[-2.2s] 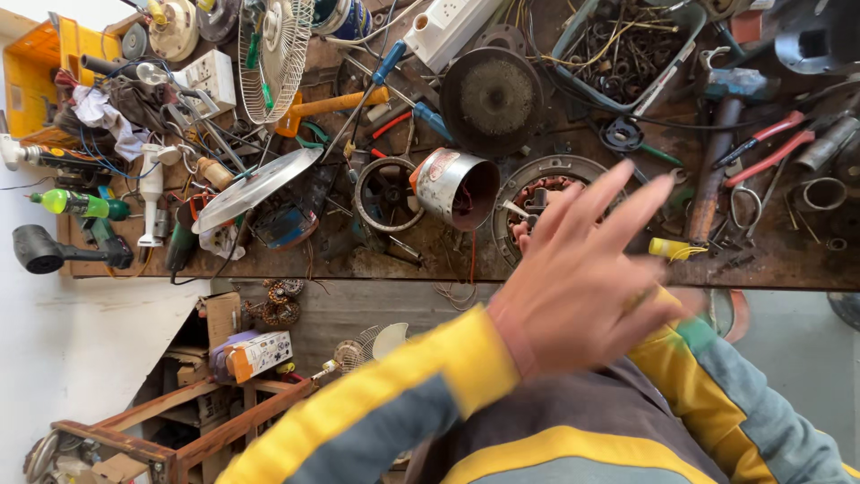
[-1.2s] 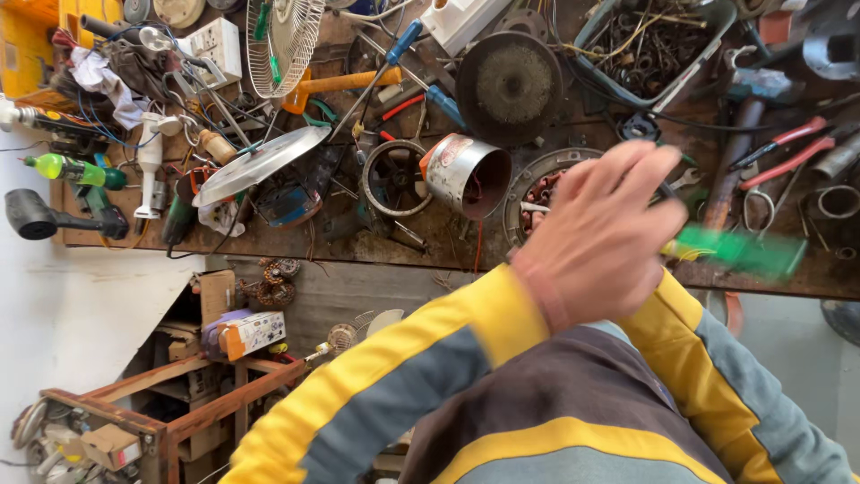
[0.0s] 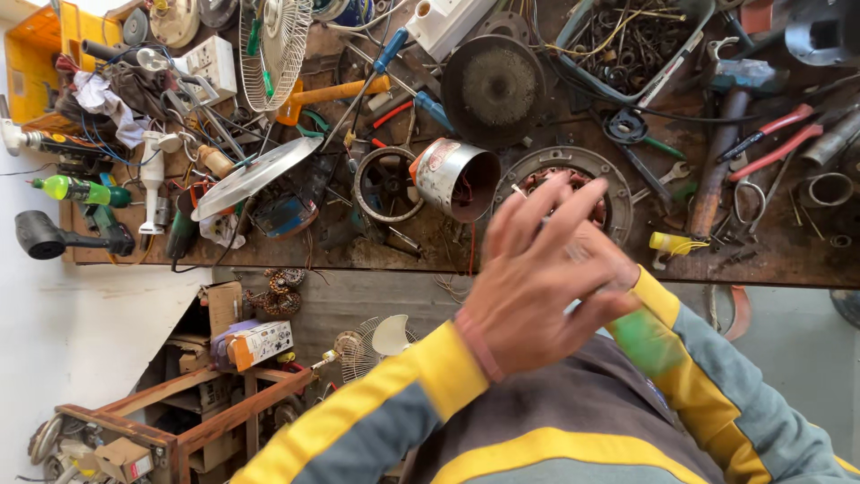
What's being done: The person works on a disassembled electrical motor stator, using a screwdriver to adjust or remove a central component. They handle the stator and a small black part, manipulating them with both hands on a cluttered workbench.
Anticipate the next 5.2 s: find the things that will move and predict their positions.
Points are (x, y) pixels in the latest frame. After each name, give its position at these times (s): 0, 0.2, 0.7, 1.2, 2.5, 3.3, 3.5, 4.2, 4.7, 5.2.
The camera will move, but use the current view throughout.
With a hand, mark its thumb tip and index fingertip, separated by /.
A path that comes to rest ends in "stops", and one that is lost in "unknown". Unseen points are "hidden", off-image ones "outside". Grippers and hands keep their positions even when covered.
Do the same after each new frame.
green-handled screwdriver: (615, 309) (520, 300) (591, 98) (538, 302) (364, 149) (374, 107) stops
small black metal bearing puller: hidden (544, 221) (542, 215) (540, 209) (468, 213) (424, 193) (425, 200) (417, 198) (393, 187) (393, 195)
left hand: (628, 308)/(605, 280) (550, 310)/(519, 287) (619, 116)/(577, 117) (591, 335)/(546, 304) (361, 151)/(364, 142) (415, 178)/(438, 182) (418, 180)/(440, 172) (410, 174)/(416, 171) (385, 171)/(401, 167) (381, 179)/(395, 174)
right hand: (572, 179)/(533, 203) (551, 176)/(530, 213) (548, 175)/(532, 211) (556, 181)/(530, 214) (456, 181)/(456, 206) (409, 202)/(431, 197) (421, 208)/(439, 193) (423, 208)/(432, 199) (400, 199)/(412, 204) (411, 205)/(413, 206)

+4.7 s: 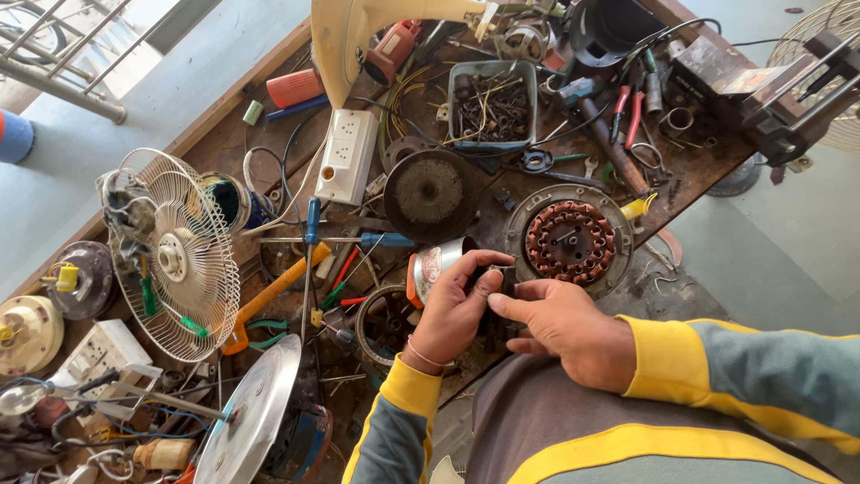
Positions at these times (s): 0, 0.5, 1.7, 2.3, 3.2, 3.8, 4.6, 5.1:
small black metal bearing puller: (496, 292) (496, 302) (493, 277) (615, 225) (567, 281) (562, 297) (513, 295) (492, 288)
left hand: (502, 274)/(511, 262) (500, 286)/(506, 273) (478, 271)/(488, 243) (618, 219)/(613, 187) (542, 275)/(543, 271) (546, 297)/(541, 300) (484, 309)/(487, 311) (467, 302)/(473, 308)
right hand: (501, 301)/(502, 302) (506, 302)/(498, 305) (530, 268)/(517, 278) (642, 224)/(628, 236) (557, 259)/(556, 265) (556, 271)/(551, 282) (507, 274)/(505, 276) (487, 270)/(482, 273)

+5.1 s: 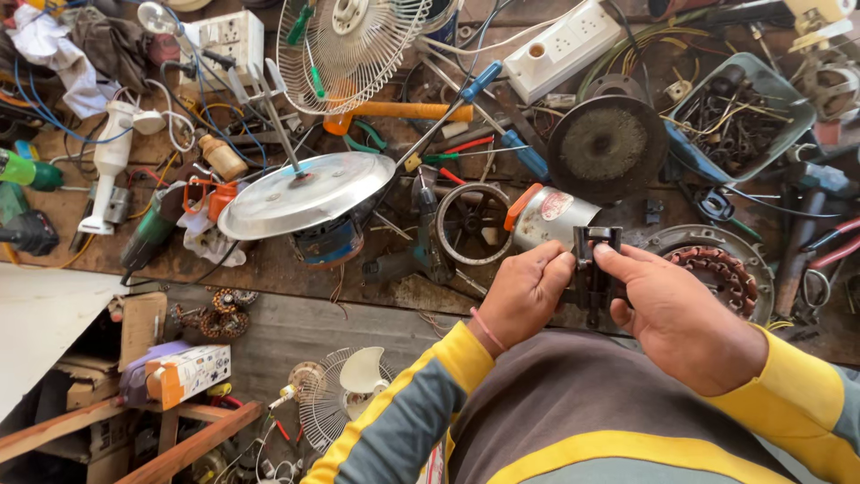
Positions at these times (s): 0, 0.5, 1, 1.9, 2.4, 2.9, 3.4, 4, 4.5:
small black metal bearing puller: (595, 270) (594, 276) (587, 282) (578, 300) (570, 307) (579, 302) (589, 308) (589, 326) (560, 327)
left hand: (570, 260)/(564, 269) (565, 265)/(562, 265) (567, 260)/(564, 273) (582, 273)/(590, 255) (578, 242)/(590, 242) (553, 276)/(556, 278) (405, 224)/(404, 207) (523, 277)/(525, 269) (558, 322)/(559, 318)
right hand: (604, 254)/(593, 252) (600, 257)/(590, 256) (598, 263)/(588, 262) (582, 289)/(570, 287) (578, 303)/(573, 298) (605, 294)/(594, 301) (611, 303)/(613, 313) (609, 316)/(602, 327) (590, 345)/(581, 349)

